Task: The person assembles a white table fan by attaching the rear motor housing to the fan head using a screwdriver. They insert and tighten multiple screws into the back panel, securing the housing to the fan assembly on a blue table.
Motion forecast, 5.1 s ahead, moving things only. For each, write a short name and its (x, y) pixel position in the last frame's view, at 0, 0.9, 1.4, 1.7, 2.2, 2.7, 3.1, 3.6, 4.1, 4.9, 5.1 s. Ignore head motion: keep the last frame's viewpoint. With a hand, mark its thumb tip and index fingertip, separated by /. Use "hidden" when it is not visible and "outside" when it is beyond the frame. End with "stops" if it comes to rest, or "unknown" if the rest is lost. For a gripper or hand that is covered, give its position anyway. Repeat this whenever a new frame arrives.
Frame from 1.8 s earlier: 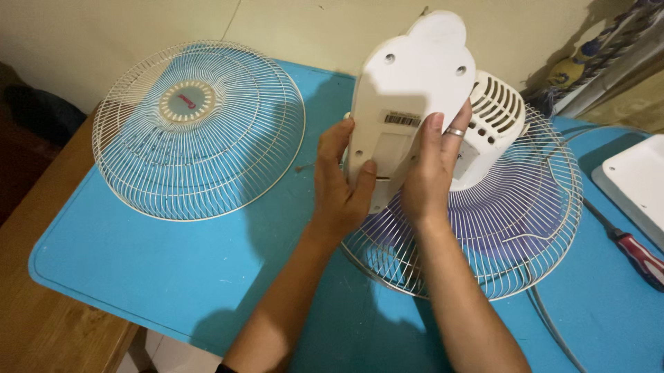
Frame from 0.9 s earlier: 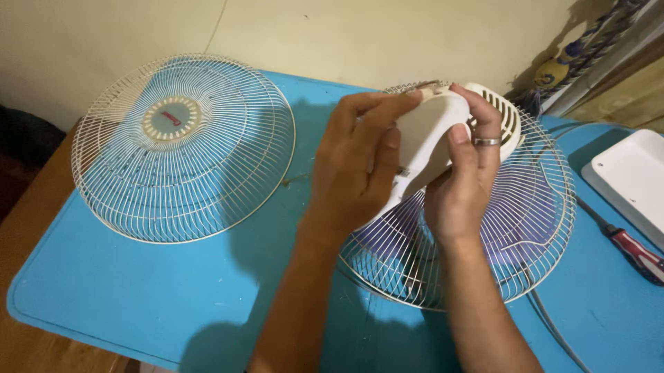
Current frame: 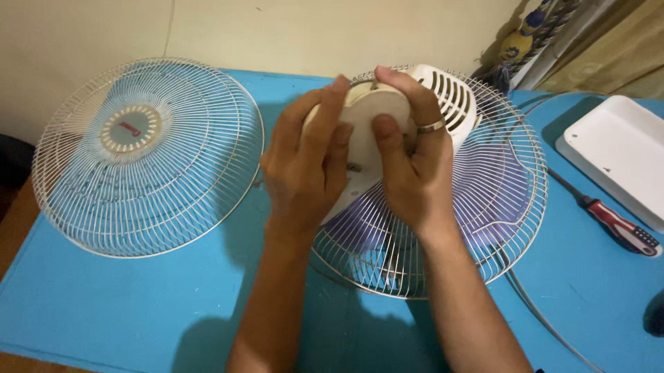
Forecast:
white table fan with barcode back panel: (358, 155) (318, 104) (353, 88) (347, 70) (324, 66) (358, 43) (382, 42) (372, 58) (347, 51) (371, 92) (376, 92)
left hand: (346, 121)/(336, 92) (318, 123)/(247, 86) (351, 166)/(303, 133) (339, 151)/(303, 120) (330, 152)/(297, 124) (369, 172)/(329, 132) (393, 175)/(356, 130) (401, 162)/(337, 128) (391, 156)/(324, 139) (404, 162)/(341, 145) (403, 163)/(346, 147)
right hand: (381, 118)/(385, 79) (351, 150)/(370, 98) (377, 145)/(400, 94) (370, 157)/(391, 98) (371, 149)/(377, 105) (388, 147)/(409, 94) (408, 145)/(427, 96) (414, 164)/(417, 117) (594, 162)/(594, 148) (585, 203)/(588, 187) (587, 202)/(587, 192)

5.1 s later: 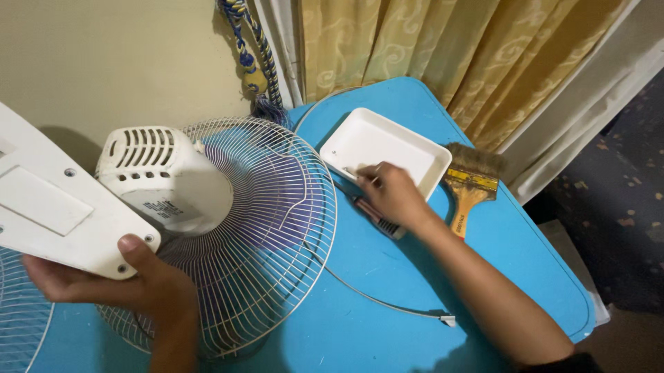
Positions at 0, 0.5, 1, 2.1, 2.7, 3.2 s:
white table fan with barcode back panel: (44, 199) (72, 206) (77, 207) (8, 186) (27, 179) (26, 182)
small metal screw: hidden (376, 163) (368, 172) (246, 257) (146, 246) (130, 267)
left hand: (129, 241)/(36, 261) (131, 238)/(55, 259) (138, 244)/(61, 261) (119, 251)/(43, 256) (105, 272)/(57, 239) (107, 274)/(57, 243)
right hand: (362, 182)/(361, 174) (366, 183)/(371, 178) (354, 196)/(355, 190) (257, 262)/(248, 253) (157, 243)/(155, 233) (150, 264)/(140, 253)

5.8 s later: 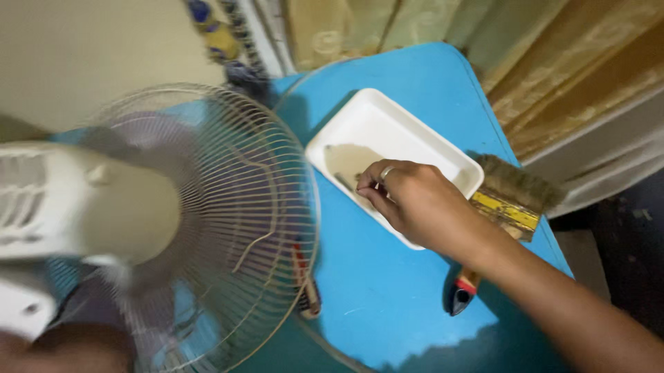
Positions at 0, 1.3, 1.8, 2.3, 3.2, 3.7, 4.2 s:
small metal screw: (359, 179) outside outside outside hidden hidden hidden
right hand: (366, 198)/(367, 192) outside outside outside outside outside (331, 280)/(350, 268)

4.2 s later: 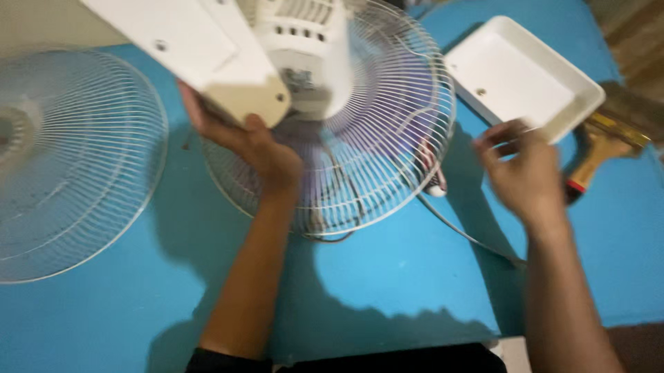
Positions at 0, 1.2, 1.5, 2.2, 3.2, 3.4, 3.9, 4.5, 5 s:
white table fan with barcode back panel: (192, 31) (197, 13) outside outside outside stops
stars-and-stripes screwdriver: (430, 164) (579, 110) (389, 67) (397, 67) (400, 74) (394, 77) (405, 70) (401, 76) (397, 83)
left hand: (251, 118)/(189, 93) (259, 107)/(194, 76) (262, 102)/(196, 69) (265, 104)/(198, 74) (267, 105)/(203, 80) stops
right hand: (473, 137)/(487, 134) (642, 123)/(621, 115) (467, 46)/(466, 23) (410, 63)/(426, 33) (410, 75)/(424, 41) (402, 83)/(418, 46) (420, 70)/(434, 36) (412, 86)/(430, 42) (396, 95)/(420, 49)

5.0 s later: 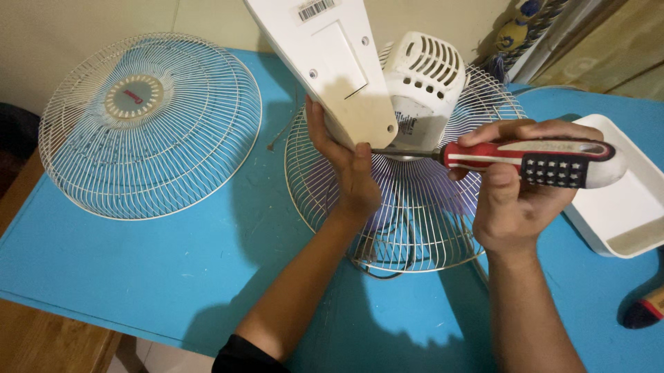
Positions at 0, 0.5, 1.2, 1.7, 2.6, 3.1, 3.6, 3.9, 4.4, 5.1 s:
white table fan with barcode back panel: (330, 46) (329, 45) (330, 46) (328, 48) (323, 53) (323, 48) (320, 47) stops
stars-and-stripes screwdriver: (498, 159) (491, 162) (483, 166) (474, 160) (461, 174) (455, 170) (436, 160) (432, 155) (445, 151) (435, 159)
small metal screw: hidden (368, 146) (368, 145) (369, 147) (370, 163) (368, 160) (369, 168) (366, 168) (363, 156) (369, 159)
right hand: (496, 169)/(524, 135) (487, 177)/(525, 141) (470, 161)/(528, 139) (487, 167)/(562, 152) (485, 198)/(539, 154) (487, 181)/(531, 143) (460, 182)/(503, 113) (441, 163)/(510, 114) (471, 175)/(545, 115) (442, 171)/(512, 111)

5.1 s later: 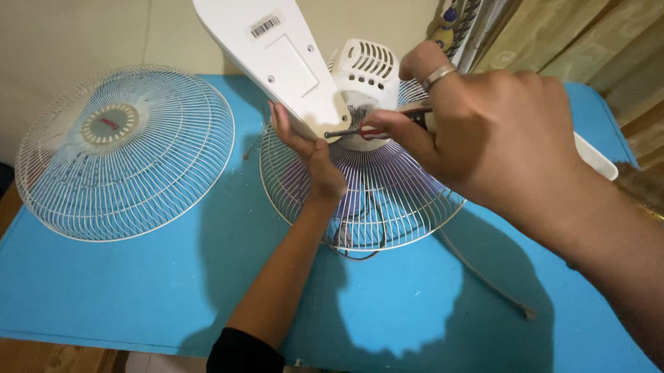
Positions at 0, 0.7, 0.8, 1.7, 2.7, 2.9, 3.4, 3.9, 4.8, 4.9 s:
white table fan with barcode back panel: (280, 52) (313, 87) (312, 87) (271, 32) (264, 27) stops
stars-and-stripes screwdriver: (379, 127) (366, 180) (376, 188) (377, 101) (363, 92) (354, 91) (362, 84) (357, 101) (357, 93) (355, 94)
small metal screw: (327, 135) (336, 169) (336, 170) (308, 121) (305, 124) (303, 124) stops
left hand: (322, 135)/(275, 103) (329, 164)/(291, 133) (329, 164)/(289, 132) (342, 127)/(292, 93) (333, 118)/(300, 89) stops
right hand: (384, 136)/(428, 82) (353, 191)/(381, 168) (360, 198)/(389, 174) (402, 126)/(398, 75) (399, 110)/(438, 54) (371, 93)/(423, 38) (395, 97)/(422, 30) (370, 96)/(419, 41) (393, 87)/(428, 37) (381, 73)/(428, 38)

